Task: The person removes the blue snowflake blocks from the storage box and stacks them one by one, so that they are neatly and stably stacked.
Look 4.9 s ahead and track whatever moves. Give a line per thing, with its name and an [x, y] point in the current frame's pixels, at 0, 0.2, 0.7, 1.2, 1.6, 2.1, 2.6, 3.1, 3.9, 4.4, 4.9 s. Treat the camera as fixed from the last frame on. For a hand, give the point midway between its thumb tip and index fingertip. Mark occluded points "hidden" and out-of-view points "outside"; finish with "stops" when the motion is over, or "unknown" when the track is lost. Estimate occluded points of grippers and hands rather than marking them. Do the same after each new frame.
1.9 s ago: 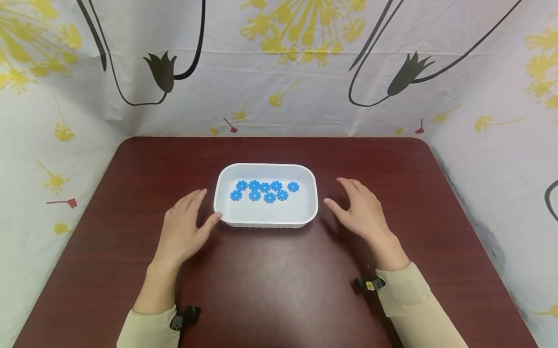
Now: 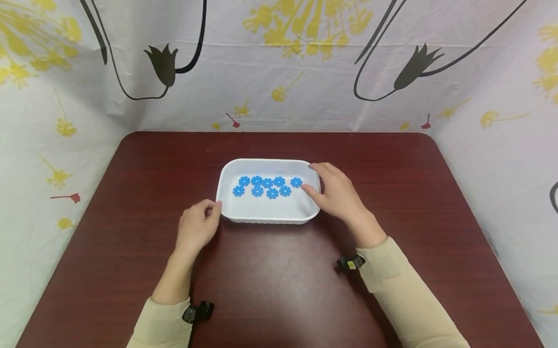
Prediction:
blue snowflake block: [296, 182] [296, 182] [296, 182] [296, 182] [296, 182] [296, 182] hidden hidden [292, 189] stops
right hand: [311, 177] [307, 178] [301, 178] [297, 179] [296, 182] [294, 184] [300, 180] [301, 184] [300, 189] [301, 197] [299, 196]

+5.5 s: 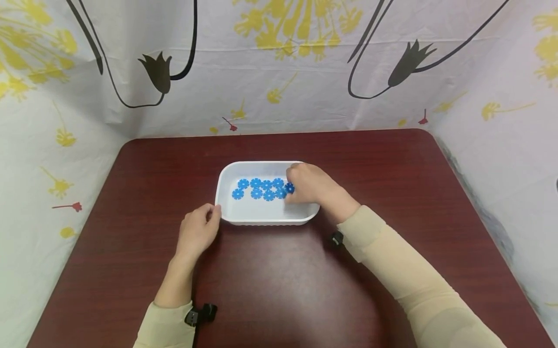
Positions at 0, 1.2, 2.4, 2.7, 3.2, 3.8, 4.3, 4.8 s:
blue snowflake block: [290, 188] [308, 175] [333, 175] [332, 177] [333, 180] [332, 183] [331, 185] [332, 187]
right hand: [298, 192] [314, 178] [339, 179] [338, 180] [339, 182] [338, 186] stops

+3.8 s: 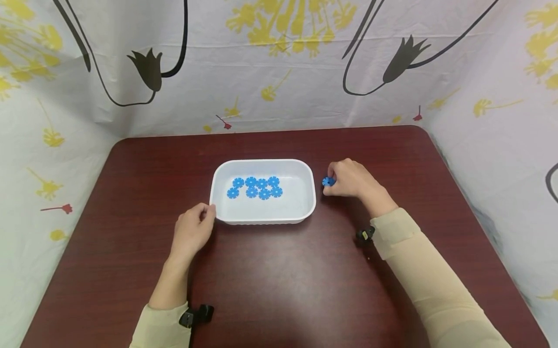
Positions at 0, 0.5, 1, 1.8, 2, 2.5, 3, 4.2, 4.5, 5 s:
right hand: [334, 184] [332, 186] [333, 188] [334, 185] [332, 185] [332, 185] [332, 180] [311, 160] [305, 160] [291, 166]

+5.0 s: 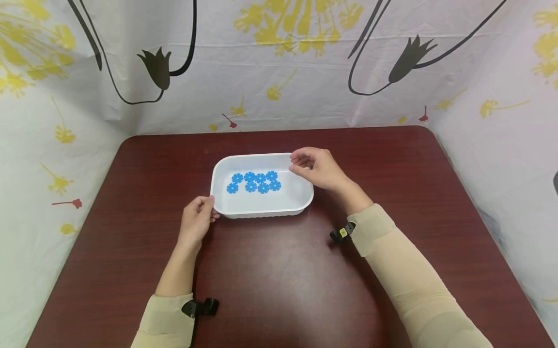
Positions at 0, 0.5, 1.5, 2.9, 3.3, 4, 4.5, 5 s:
right hand: [296, 164] [282, 171] [278, 178] [281, 190] [283, 190] [283, 192] [282, 192] [279, 188]

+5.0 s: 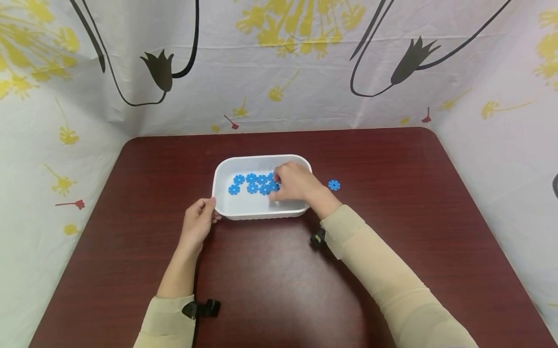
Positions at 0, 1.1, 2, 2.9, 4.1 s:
blue snowflake block: [275, 186] [288, 175] [304, 171] [320, 169] [332, 176]
right hand: [280, 189] [296, 179] [311, 174] [328, 171] [338, 179]

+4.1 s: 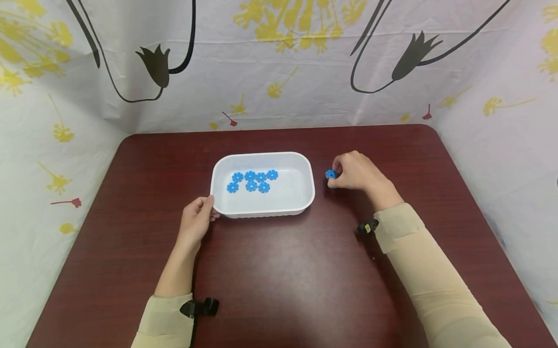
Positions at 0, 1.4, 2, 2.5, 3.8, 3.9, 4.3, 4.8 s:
right hand: [338, 176] [340, 184] [339, 182] [338, 183] [342, 158] [341, 157] [334, 155] [321, 156]

